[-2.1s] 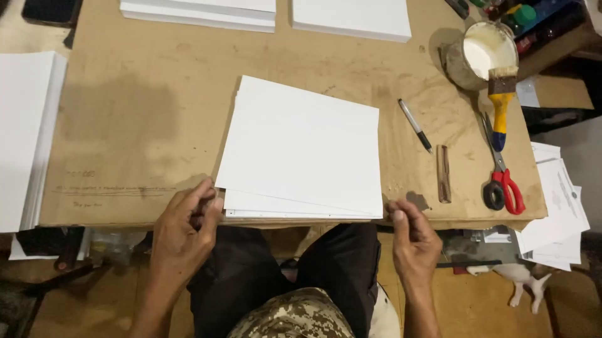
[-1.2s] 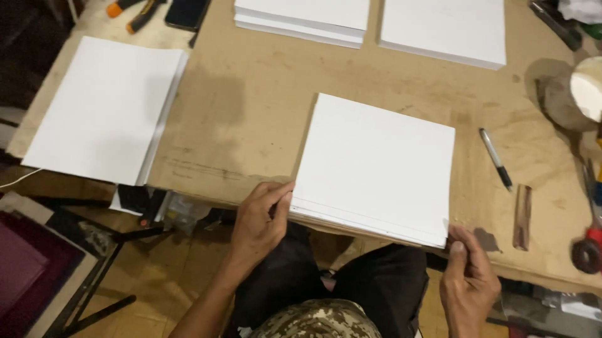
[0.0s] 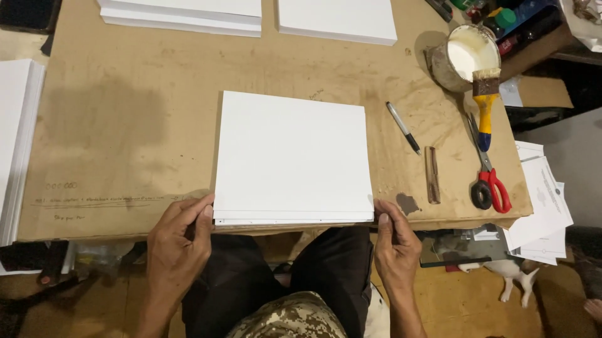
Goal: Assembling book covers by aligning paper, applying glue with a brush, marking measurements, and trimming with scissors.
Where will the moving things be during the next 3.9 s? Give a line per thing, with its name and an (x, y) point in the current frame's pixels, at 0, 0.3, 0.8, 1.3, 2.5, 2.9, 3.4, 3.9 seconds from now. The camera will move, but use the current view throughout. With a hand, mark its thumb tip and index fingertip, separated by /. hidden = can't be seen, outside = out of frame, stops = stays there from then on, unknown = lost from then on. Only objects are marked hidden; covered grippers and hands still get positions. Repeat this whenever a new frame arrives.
left hand: (208, 211)/(213, 195) (209, 211)/(213, 195) (211, 228)/(215, 212) (213, 230)/(217, 210) (216, 233)/(216, 217) (215, 238)/(215, 220) (202, 228)/(204, 214) (204, 230)/(208, 211)
right hand: (384, 218)/(380, 204) (383, 219)/(380, 203) (384, 223)/(386, 209) (385, 222)/(387, 210) (379, 222)/(383, 211) (380, 223)/(382, 214) (392, 224)/(396, 213) (381, 223)/(383, 210)

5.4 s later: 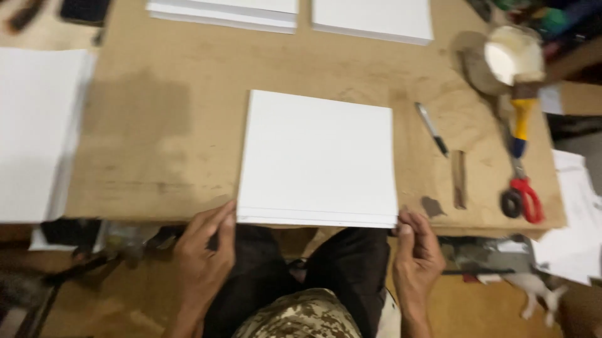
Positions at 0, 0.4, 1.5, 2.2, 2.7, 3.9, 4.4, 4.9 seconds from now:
left hand: (228, 217)/(234, 202) (231, 223)/(233, 209) (229, 217)/(234, 203) (231, 224)/(235, 208) (234, 223)/(235, 209) (243, 206)/(240, 211) (278, 193)/(307, 181) (331, 190)/(322, 159)
right hand: (408, 227)/(413, 212) (405, 230)/(409, 216) (408, 226)/(412, 215) (406, 226)/(410, 215) (404, 229)/(408, 215) (396, 209)/(404, 205) (393, 210)/(400, 205) (407, 203)/(415, 194)

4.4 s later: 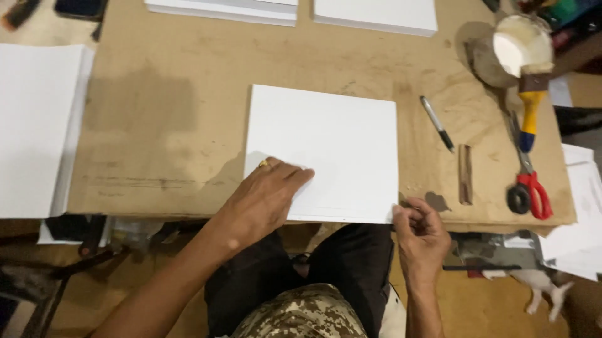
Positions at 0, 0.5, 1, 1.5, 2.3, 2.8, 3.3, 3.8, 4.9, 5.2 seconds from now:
glue brush with yellow and blue handle: (531, 106) (531, 106) (532, 95) (586, 18) outside (597, 83) (407, 253) (452, 251) (293, 260) (318, 260)
left hand: (283, 190)/(312, 177) (337, 186)/(327, 154) (341, 203)/(345, 144) (339, 203)/(347, 138) (340, 202)/(346, 139) (340, 203)/(345, 140) (334, 195)/(341, 141) (332, 187)/(336, 142) (318, 186)/(330, 143) (318, 184)/(330, 141)
right hand: (399, 207)/(407, 201) (413, 200)/(423, 190) (543, 90)/(528, 92) (561, 31)/(574, 35) (572, 57)/(588, 59) (572, 96)/(581, 93) (380, 249)/(391, 238) (425, 238)/(439, 235) (283, 246)/(288, 250) (286, 252)/(289, 229)

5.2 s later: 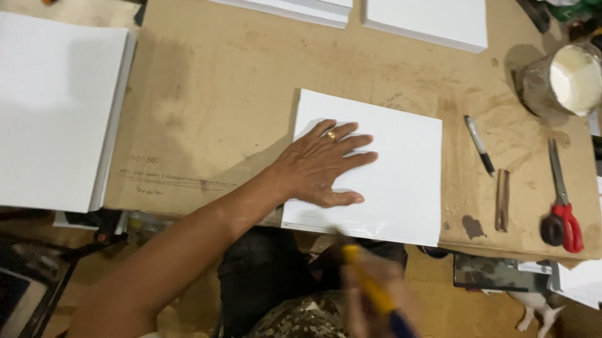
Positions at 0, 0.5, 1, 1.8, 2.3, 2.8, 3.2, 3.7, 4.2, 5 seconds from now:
glue brush with yellow and blue handle: (373, 286) (312, 285) (316, 286) (394, 269) (417, 287) (493, 287) (409, 275) (282, 313) outside (582, 141)
right hand: (329, 270)/(334, 246) (300, 286)/(296, 251) (308, 291)/(307, 257) (370, 257)/(373, 247) (386, 277)/(385, 257) (455, 273)/(465, 261) (394, 256)/(394, 251) (268, 306)/(263, 291) outside/(595, 174) (489, 146)/(480, 141)

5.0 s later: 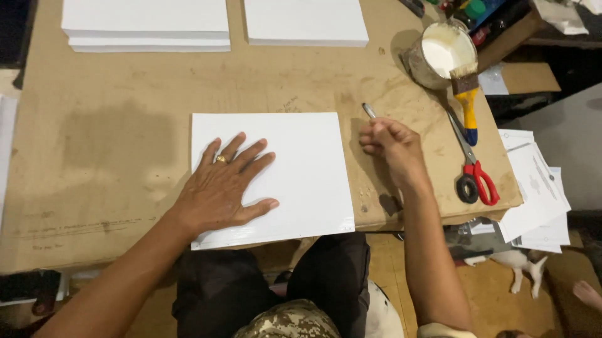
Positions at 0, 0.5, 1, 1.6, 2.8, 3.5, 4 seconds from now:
blank white paper sheet: (270, 173) (271, 171) (268, 173) (271, 172) (365, 105) (380, 109) (379, 110)
blank white paper sheet: hidden hidden hidden (277, 234) (273, 178) (48, 156) (7, 214)
left hand: (273, 206)/(272, 160) (273, 205)/(271, 160) (272, 206)/(270, 161) (270, 207)/(263, 156) (211, 140)/(162, 89) outside outside
right hand: (378, 126)/(373, 124) (337, 119)/(342, 98) (334, 122)/(341, 104) (324, 157)/(325, 148) (394, 153)/(391, 139) (396, 157)/(393, 144) (401, 164)/(394, 150)

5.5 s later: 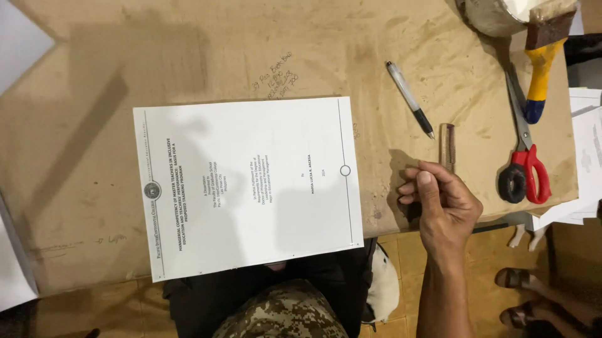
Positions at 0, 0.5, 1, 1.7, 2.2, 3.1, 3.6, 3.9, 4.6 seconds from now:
blank white paper sheet: hidden hidden (243, 153) (345, 109) (336, 120) (264, 180) (265, 184) (262, 185) (248, 186)
right hand: (426, 172)/(423, 162) (429, 165)/(427, 156) (461, 215)/(412, 136) (394, 173)/(396, 151) (389, 173)/(390, 157) (342, 192)/(344, 175) (337, 193)/(341, 179) (336, 193)/(339, 182) (348, 185)/(354, 172)

